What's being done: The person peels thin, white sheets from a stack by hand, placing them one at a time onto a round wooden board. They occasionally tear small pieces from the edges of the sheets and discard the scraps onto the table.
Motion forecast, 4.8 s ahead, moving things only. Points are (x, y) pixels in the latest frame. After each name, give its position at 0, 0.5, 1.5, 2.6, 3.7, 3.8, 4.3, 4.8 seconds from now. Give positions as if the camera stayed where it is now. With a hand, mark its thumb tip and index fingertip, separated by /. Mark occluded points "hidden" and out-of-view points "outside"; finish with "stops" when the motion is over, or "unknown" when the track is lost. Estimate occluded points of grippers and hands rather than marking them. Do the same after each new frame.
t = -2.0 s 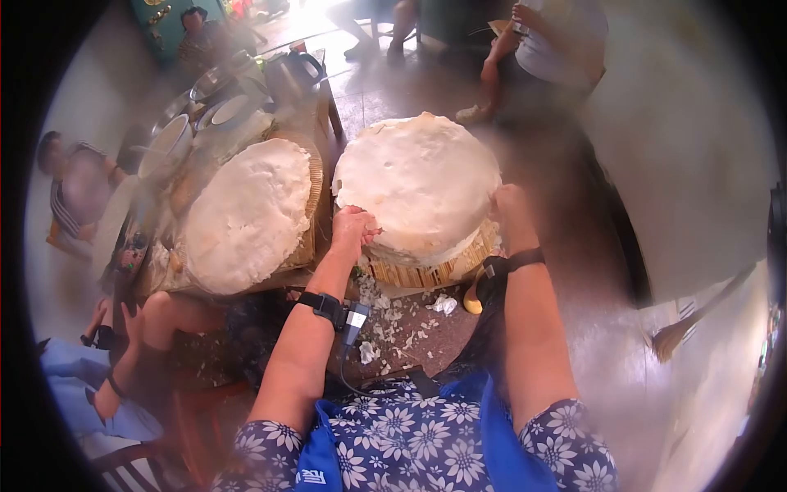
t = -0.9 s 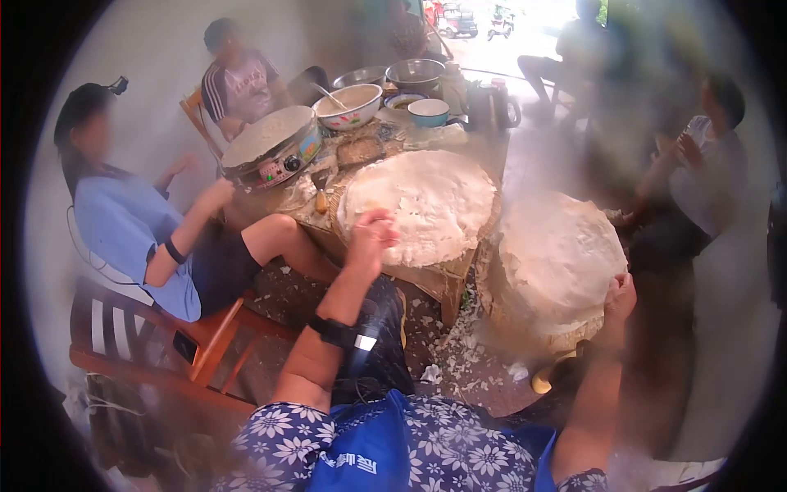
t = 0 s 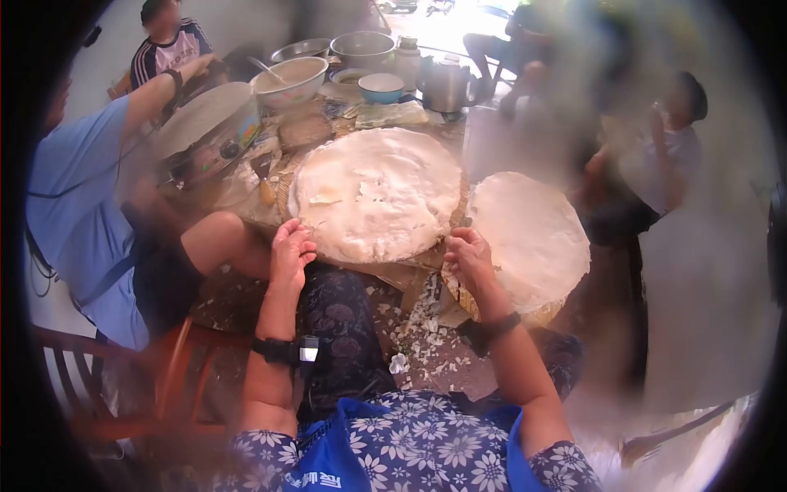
thin round white sheet: (376, 194) (379, 195) (385, 195) (492, 212) (498, 225) (499, 225) (494, 222) (479, 221)
left hand: (305, 230)/(299, 221) (302, 225)/(296, 215) (310, 211)/(309, 212) (416, 202)/(419, 202) (431, 219)/(425, 205) (431, 222)/(427, 206) (428, 228)/(420, 211) (332, 221)/(342, 211)
right hand: (450, 238)/(450, 234) (456, 219)/(456, 216) (461, 195)/(462, 196) (558, 248)/(559, 241) (566, 264)/(570, 260) (566, 265)/(570, 261) (569, 264)/(575, 263) (535, 232)/(537, 233)

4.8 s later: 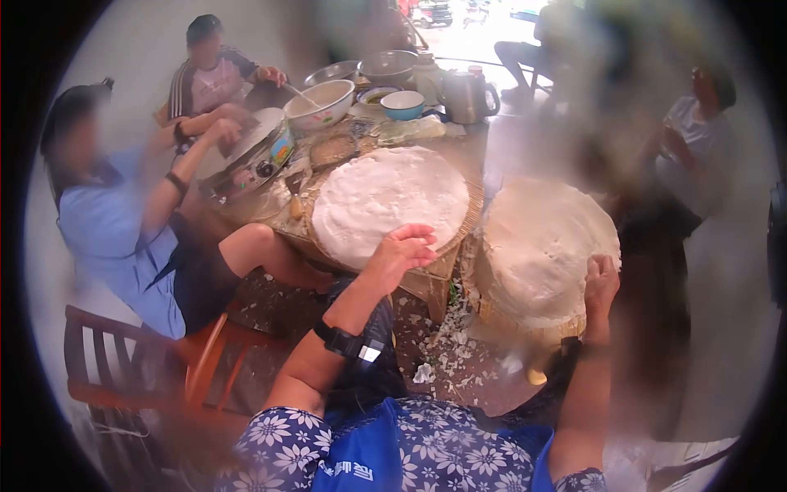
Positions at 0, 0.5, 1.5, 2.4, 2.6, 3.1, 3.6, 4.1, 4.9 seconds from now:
thin round white sheet: (390, 204) (390, 204) (395, 205) (521, 206) (562, 228) (558, 251) stops
left hand: (424, 242)/(430, 231) (314, 240)/(313, 232) (326, 222)/(324, 216) (461, 229)/(457, 206) (512, 246)/(512, 233) (511, 256)/(510, 258) (514, 257)/(512, 258) (514, 257)/(512, 258) (508, 257)/(491, 255)
right hand: (592, 261)/(592, 261) (492, 262)/(490, 260) (469, 226)/(469, 226) (598, 230)/(597, 220) (623, 262)/(624, 255) (611, 278)/(611, 275) (606, 282)/(612, 274) (610, 282)/(614, 275) (627, 265)/(629, 263)

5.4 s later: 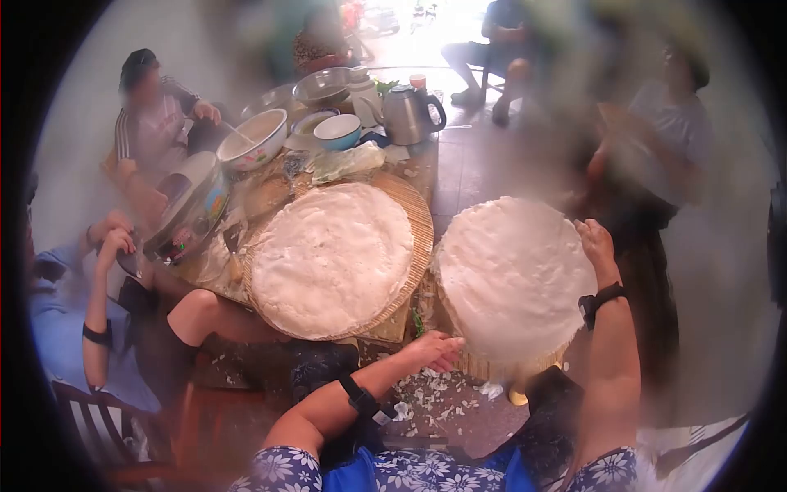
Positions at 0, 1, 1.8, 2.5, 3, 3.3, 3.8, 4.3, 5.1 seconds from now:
thin round white sheet: (332, 258) (332, 258) (332, 258) (332, 258) (332, 260) (329, 260) (332, 256) (349, 258) (528, 271)
left hand: (464, 339)/(456, 349) (470, 332)/(472, 348) (298, 286)/(309, 275) (255, 307)/(255, 297) (251, 308)/(250, 298) (249, 305)/(248, 293) (264, 279)/(260, 275) (296, 297)/(294, 285) (469, 298)/(470, 289)
right hand: (578, 222)/(586, 232) (567, 229)/(571, 232) (436, 361)/(433, 351) (402, 288)/(402, 280) (400, 269)/(402, 270) (402, 262)/(403, 267) (410, 262)/(411, 260) (421, 257)/(420, 252) (605, 285)/(606, 274)

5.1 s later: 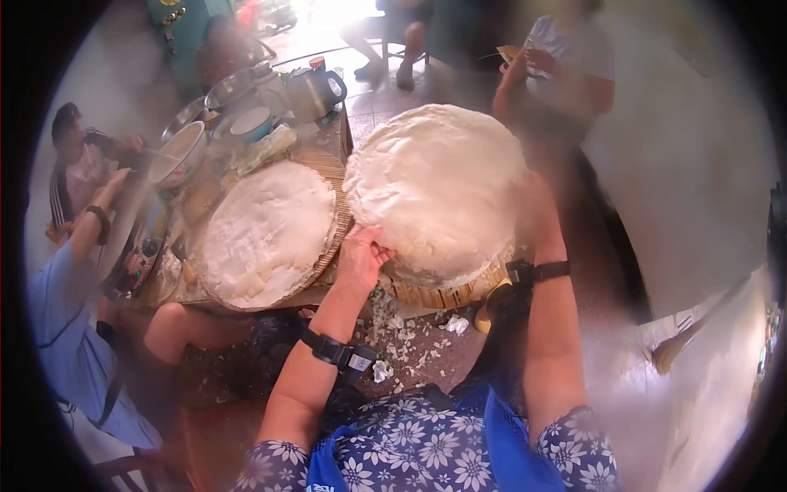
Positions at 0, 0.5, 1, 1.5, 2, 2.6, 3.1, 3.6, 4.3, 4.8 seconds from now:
thin round white sheet: (435, 192) (442, 206) (440, 209) (437, 209) (441, 201) stops
thin round white sheet: (267, 234) (267, 234) (267, 234) (267, 234) (267, 234) (267, 234) (264, 237) (264, 231) (262, 220) (257, 205)
left hand: (378, 227)/(379, 219) (393, 239)/(393, 240) (395, 239)/(391, 242) (392, 246)/(382, 244) (217, 281)/(212, 274) (204, 286)/(202, 280) (203, 282)/(201, 278) (201, 296)/(200, 291) (209, 277)/(212, 275) (248, 278)/(267, 283)
right hand: (514, 184)/(513, 174) (510, 193)/(509, 186) (508, 202)/(516, 194) (507, 203)/(514, 197) (404, 212)/(399, 211) (324, 214)/(329, 218) (322, 201)/(325, 205) (297, 203)/(292, 201) (269, 175)/(264, 165) (269, 130)/(268, 120)

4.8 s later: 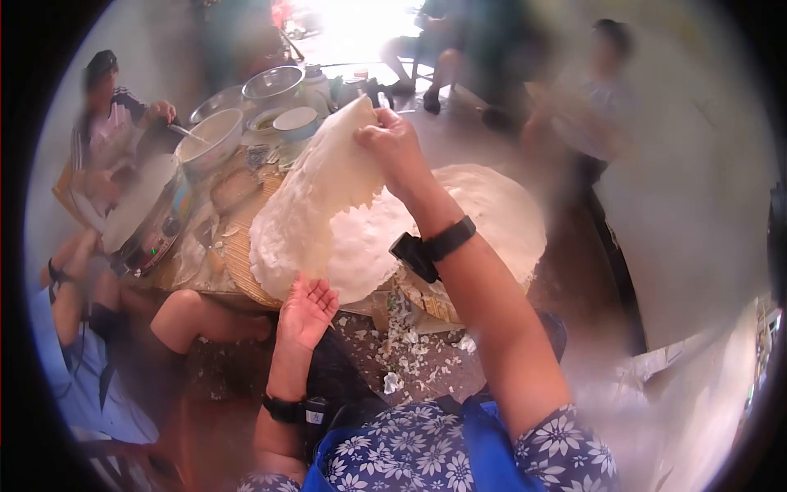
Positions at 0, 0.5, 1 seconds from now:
thin round white sheet: (314, 203) (472, 186) (479, 229)
left hand: (297, 275)/(316, 282) (390, 220)/(386, 216) (436, 237)/(425, 225)
right hand: (361, 131)/(358, 121) (558, 173)/(551, 155) (546, 225)/(545, 219)

